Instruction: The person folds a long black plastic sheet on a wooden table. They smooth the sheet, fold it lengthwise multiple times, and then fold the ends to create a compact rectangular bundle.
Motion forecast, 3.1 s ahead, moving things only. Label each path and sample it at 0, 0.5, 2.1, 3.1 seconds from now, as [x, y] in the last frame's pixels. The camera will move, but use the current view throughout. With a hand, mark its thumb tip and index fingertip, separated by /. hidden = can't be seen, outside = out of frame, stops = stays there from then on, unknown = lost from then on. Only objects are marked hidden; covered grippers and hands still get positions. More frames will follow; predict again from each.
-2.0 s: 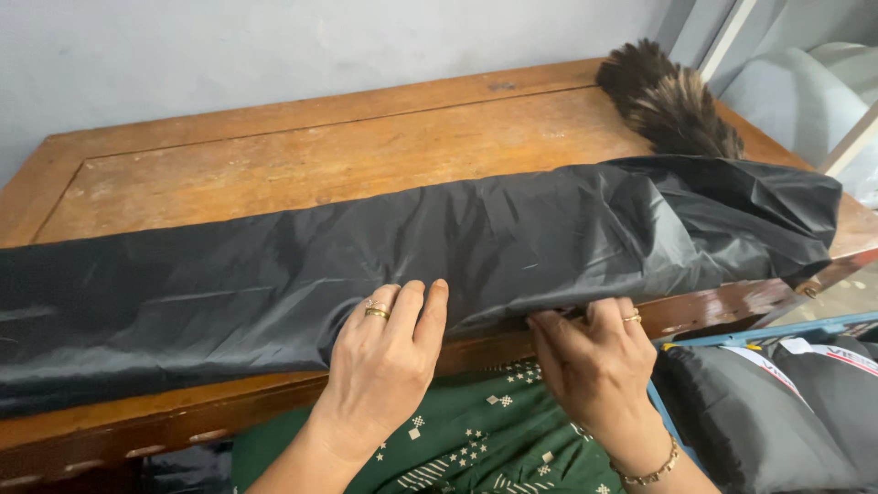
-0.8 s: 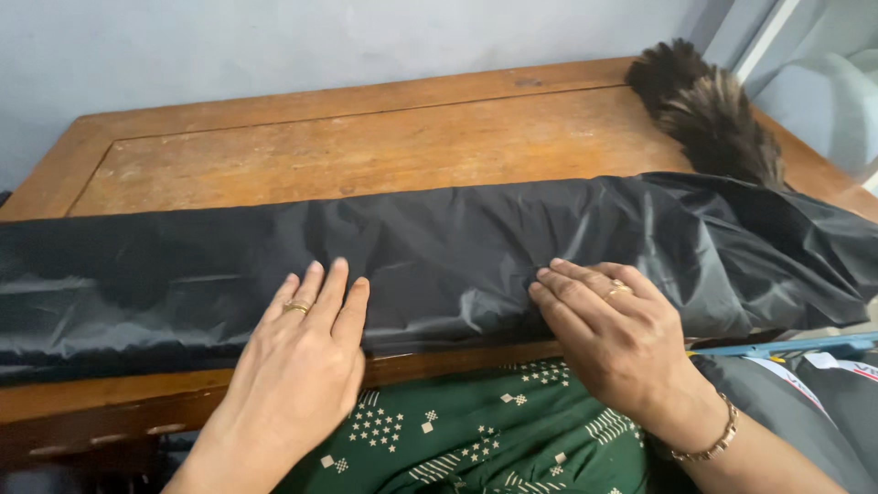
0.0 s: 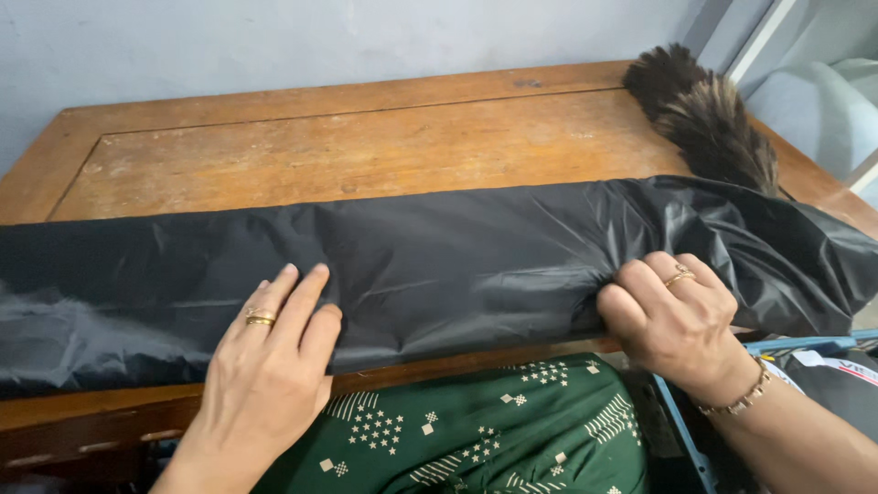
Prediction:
black plastic sheet: [425, 274] [413, 273] [408, 267] [420, 260]
left hand: [303, 350]/[331, 323] [270, 320]/[284, 315] [137, 401]/[129, 313] [158, 360]/[176, 311]
right hand: [632, 288]/[632, 321] [648, 319]/[639, 290] [678, 329]/[634, 303] [689, 286]/[656, 280]

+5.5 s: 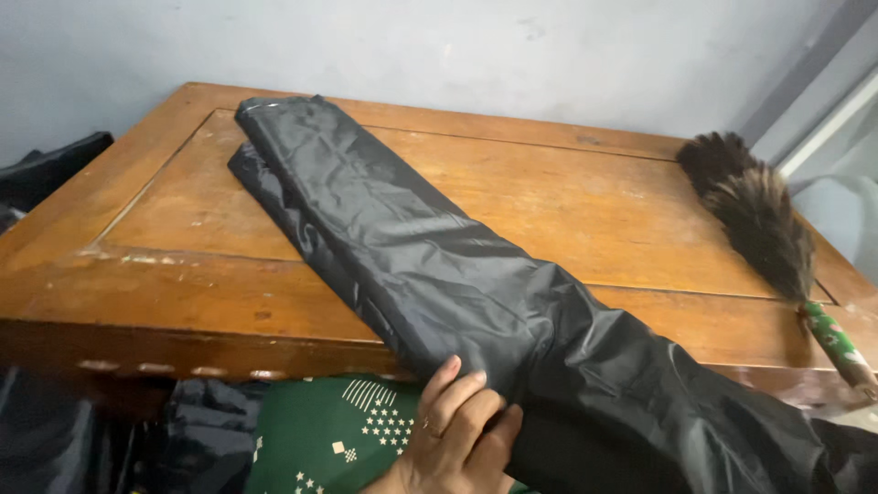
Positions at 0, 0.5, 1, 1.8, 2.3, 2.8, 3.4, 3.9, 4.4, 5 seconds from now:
black plastic sheet: [528, 350] [428, 348] [309, 196] [370, 270] [367, 273] [387, 260] [429, 213] [439, 201] [437, 187] [441, 164]
left hand: [513, 455]/[517, 418] [440, 434]/[458, 429] [326, 392]/[320, 397] [323, 375]/[310, 391] [310, 360]/[309, 353] [348, 273]/[287, 246] [423, 184]/[392, 201] [403, 145]/[388, 157] [393, 135]/[361, 121] [398, 116]/[369, 55]

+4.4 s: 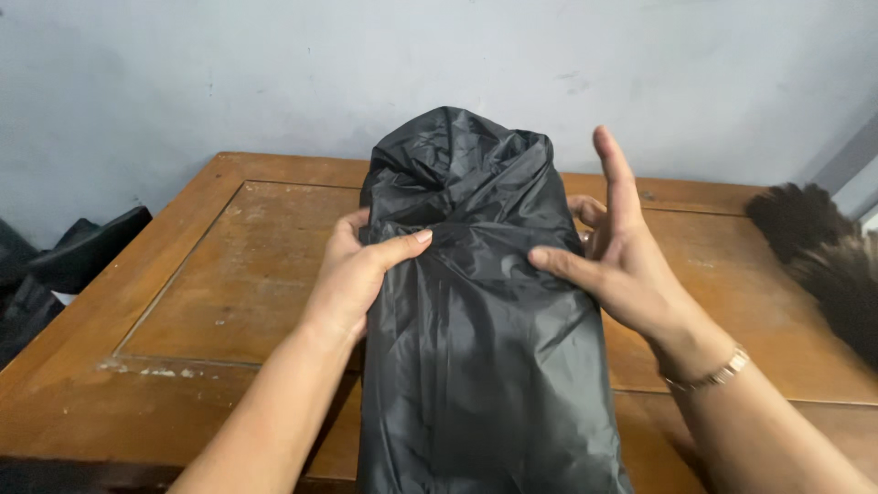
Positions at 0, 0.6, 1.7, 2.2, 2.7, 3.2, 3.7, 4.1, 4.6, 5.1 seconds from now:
black plastic sheet: [480, 302] [487, 287] [489, 313] [474, 321] [474, 319] [468, 327] [462, 326] [454, 338] [451, 341] [451, 344]
left hand: [428, 243]/[391, 217] [436, 236]/[401, 168] [441, 286]/[420, 213] [429, 276]/[400, 267] [419, 253]/[409, 248] [387, 243]/[391, 279] [396, 267]/[397, 270] [388, 290]/[357, 279] [385, 254]/[375, 235] [446, 334]/[447, 283]
right hand: [539, 263]/[591, 145] [563, 275]/[545, 207] [548, 284]/[559, 283] [509, 245]/[499, 252] [539, 297]/[515, 243] [512, 305]/[505, 281] [495, 291]/[490, 285] [479, 306]/[479, 291] [468, 313]/[462, 306] [462, 313]/[453, 303]

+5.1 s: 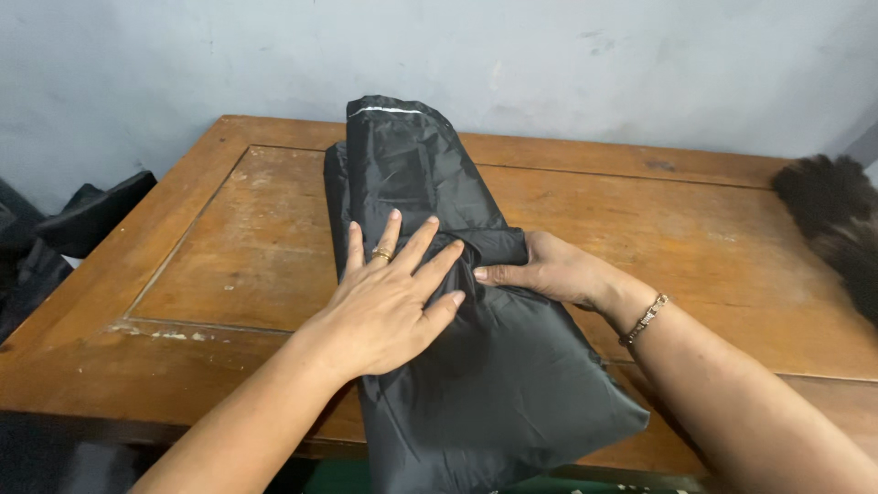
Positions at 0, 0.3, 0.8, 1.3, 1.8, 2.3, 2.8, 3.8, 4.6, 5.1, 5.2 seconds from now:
black plastic sheet: [464, 313] [465, 311] [461, 304] [454, 287] [450, 275] [446, 251] [469, 258] [462, 356] [484, 374] stops
left hand: [459, 302]/[460, 252] [460, 312]/[458, 262] [456, 320]/[458, 273] [459, 325]/[464, 273] [458, 316]/[459, 270] [439, 295]/[456, 274] [430, 299]/[417, 277] [395, 326]/[316, 201] [504, 441]/[454, 337] [476, 447]/[494, 378] [474, 460]/[474, 346]
right hand: [476, 281]/[466, 272] [489, 255]/[505, 202] [491, 184]/[484, 183] [388, 226]/[379, 229] [411, 132]/[433, 146] [444, 139]/[434, 117] [522, 248]/[495, 188] [527, 383]/[526, 344] [580, 341]/[549, 317] [623, 492]/[575, 429] outside/[559, 434]

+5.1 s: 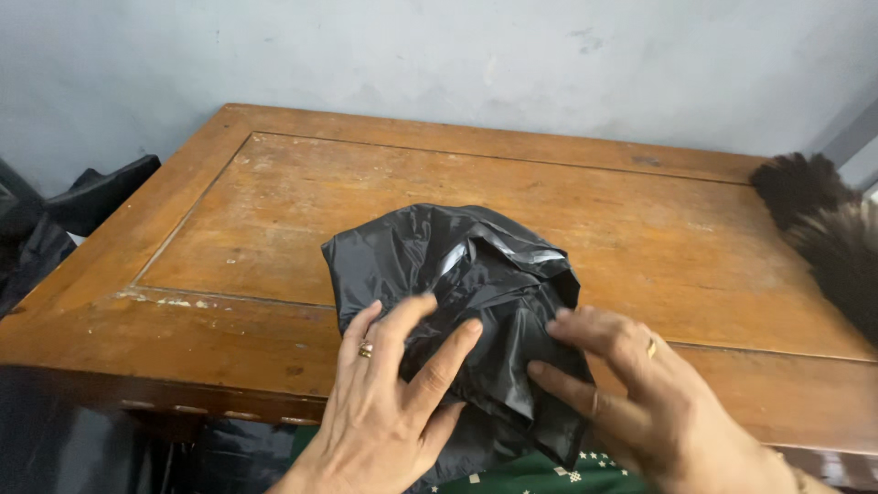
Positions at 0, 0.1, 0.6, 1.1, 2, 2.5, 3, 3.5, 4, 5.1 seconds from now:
black plastic sheet: [460, 336] [460, 337] [464, 333] [461, 341] [459, 339] [461, 348] [466, 372] [474, 376] [473, 380] [459, 391]
left hand: [456, 402]/[471, 330] [454, 414]/[453, 301] [539, 402]/[448, 268] [461, 382]/[460, 311] [473, 398]/[457, 339] [442, 474]/[464, 415] [394, 442]/[378, 400] [415, 461]/[430, 426] [372, 445]/[401, 436] [412, 440]/[406, 417]
right hand: [582, 430]/[542, 376] [566, 444]/[529, 384] [534, 415]/[538, 324] [510, 329]/[470, 274] outside/[481, 353] [533, 443]/[488, 368] [541, 445]/[490, 391] [541, 453]/[500, 408] outside/[657, 333] outside/[523, 452]

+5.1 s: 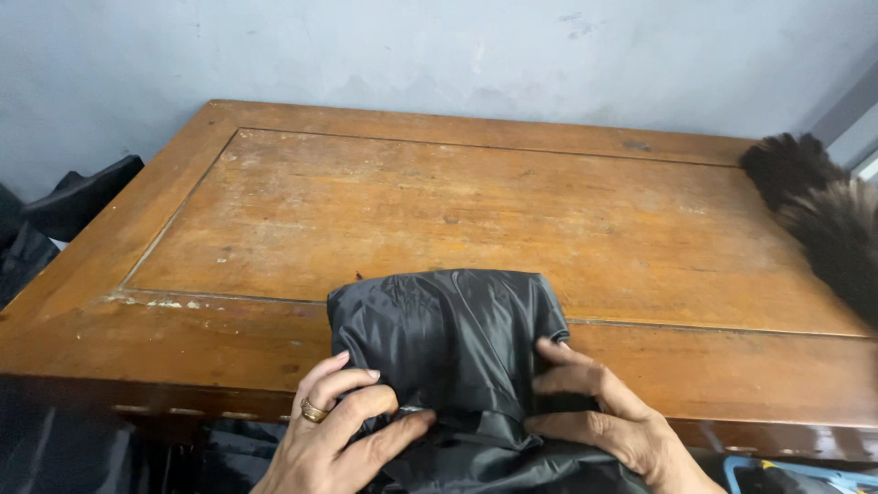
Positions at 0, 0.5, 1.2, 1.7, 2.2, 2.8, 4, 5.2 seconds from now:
black plastic sheet: [460, 384] [488, 398] [489, 349] [482, 331] [473, 332] [471, 292] [520, 311] [532, 308]
left hand: [413, 434]/[407, 412] [398, 394]/[406, 396] [401, 340]/[350, 320] [402, 288]/[348, 269] [404, 279]/[348, 256] [403, 344]/[404, 215] [523, 374]/[527, 352] [557, 358]/[542, 280]
right hand: [563, 487]/[525, 442] [602, 424]/[562, 360] [587, 316]/[573, 346] [543, 297]/[565, 255] [532, 314]/[503, 292] [555, 303]/[539, 269] [524, 374]/[548, 267] [560, 355]/[557, 276]

